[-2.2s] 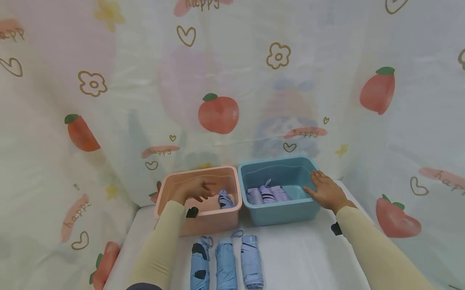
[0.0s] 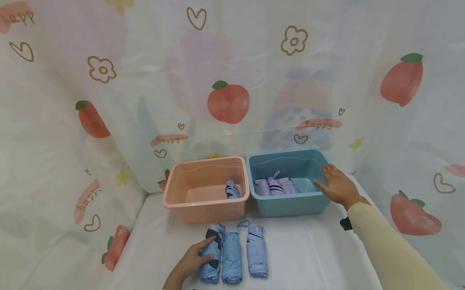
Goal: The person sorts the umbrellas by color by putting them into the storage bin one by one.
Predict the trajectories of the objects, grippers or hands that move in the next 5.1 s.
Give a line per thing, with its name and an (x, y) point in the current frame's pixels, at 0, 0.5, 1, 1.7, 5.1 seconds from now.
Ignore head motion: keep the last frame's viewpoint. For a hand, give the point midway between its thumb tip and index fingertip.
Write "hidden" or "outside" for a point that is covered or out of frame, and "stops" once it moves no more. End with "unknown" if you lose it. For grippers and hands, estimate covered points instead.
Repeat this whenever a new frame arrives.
blue folded umbrella with black patches: (211, 255) (200, 240) (186, 192) (197, 186) (220, 191)
left hand: (224, 244) (212, 234) (198, 187) (212, 180) (228, 179)

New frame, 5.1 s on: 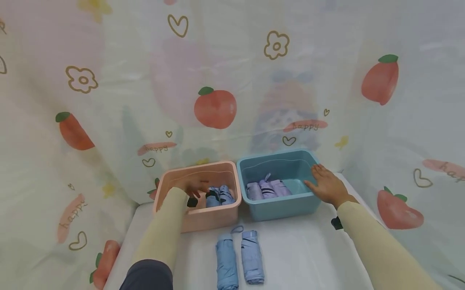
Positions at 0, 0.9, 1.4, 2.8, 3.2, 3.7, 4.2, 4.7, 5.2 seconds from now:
plain blue folded umbrella: (227, 263) (227, 263) (227, 263) (228, 266) (213, 258) (191, 243) (181, 210) (181, 190) (188, 192)
left hand: (219, 184) (205, 200) (210, 228) (242, 255) (228, 252) (207, 237) (197, 206) (198, 184) (203, 188)

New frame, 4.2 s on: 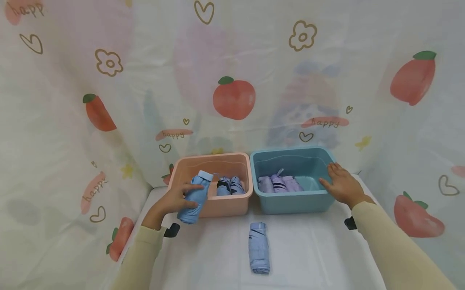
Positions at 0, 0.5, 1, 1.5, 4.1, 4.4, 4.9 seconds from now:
plain blue folded umbrella: (195, 197) (196, 178) (201, 180) (202, 186) (210, 189) stops
left hand: (210, 195) (211, 174) (216, 178) (217, 184) (223, 182) (220, 173) (218, 179)

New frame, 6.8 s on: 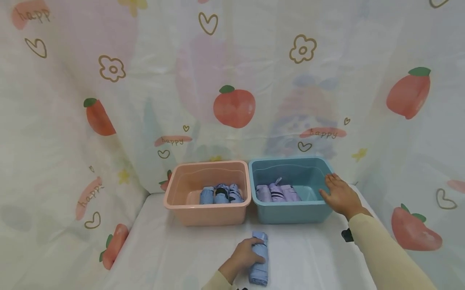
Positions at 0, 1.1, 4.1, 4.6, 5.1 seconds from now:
pale blue folded umbrella with thin black lines: (259, 259) (197, 218) hidden (197, 201) (194, 198)
left hand: (272, 251) (212, 212) unknown

